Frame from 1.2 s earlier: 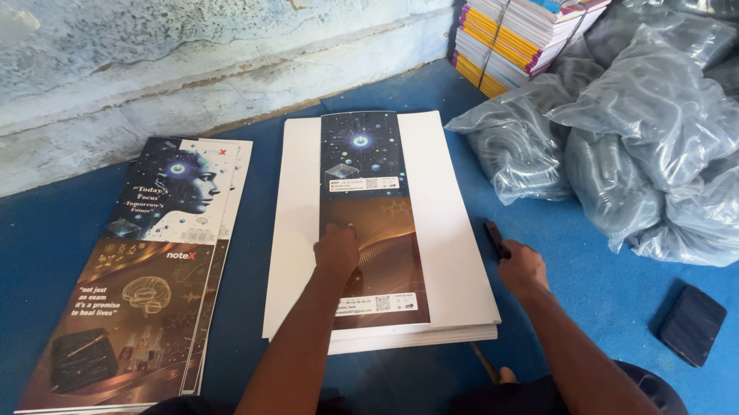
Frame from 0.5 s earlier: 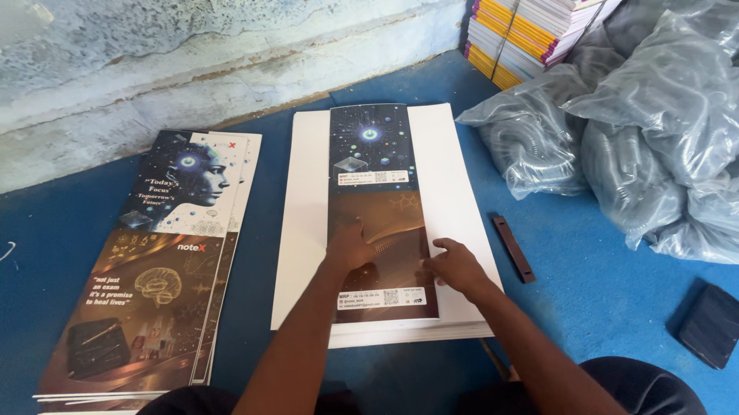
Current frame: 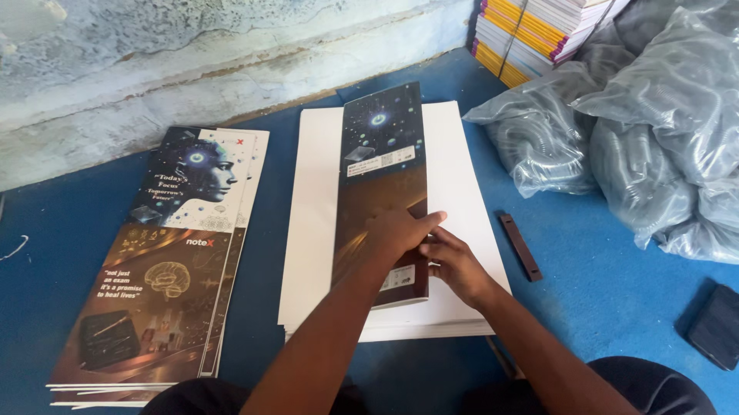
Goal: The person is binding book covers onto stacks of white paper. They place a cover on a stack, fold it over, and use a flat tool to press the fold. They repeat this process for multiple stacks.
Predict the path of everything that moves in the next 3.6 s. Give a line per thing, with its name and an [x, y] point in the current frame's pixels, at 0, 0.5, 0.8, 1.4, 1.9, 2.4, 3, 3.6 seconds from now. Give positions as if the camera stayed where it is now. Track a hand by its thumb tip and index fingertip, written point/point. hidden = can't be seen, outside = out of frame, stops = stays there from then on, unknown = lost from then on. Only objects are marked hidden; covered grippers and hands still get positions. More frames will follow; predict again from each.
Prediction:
folded notebook with printed blue and brown cover: [383, 194] [341, 186] [285, 190] [192, 225] [203, 240] stops
thin sheaf of large white paper: [389, 211] [389, 211] [389, 211] [389, 211] [389, 211] [389, 211] [397, 213] [410, 206]
left hand: [438, 217]/[406, 220] [352, 188]/[337, 159] [260, 178]/[275, 155] [155, 242]/[143, 205] [140, 261]/[137, 250] [305, 251]/[291, 229] [328, 263]/[299, 235] [314, 230]/[305, 226]
right hand: [426, 248]/[416, 226] [423, 255]/[422, 233] [422, 261]/[427, 236] [455, 254]/[478, 227] [461, 255]/[492, 230] [462, 256]/[503, 234] [480, 238]/[504, 229] [512, 223]/[518, 216]

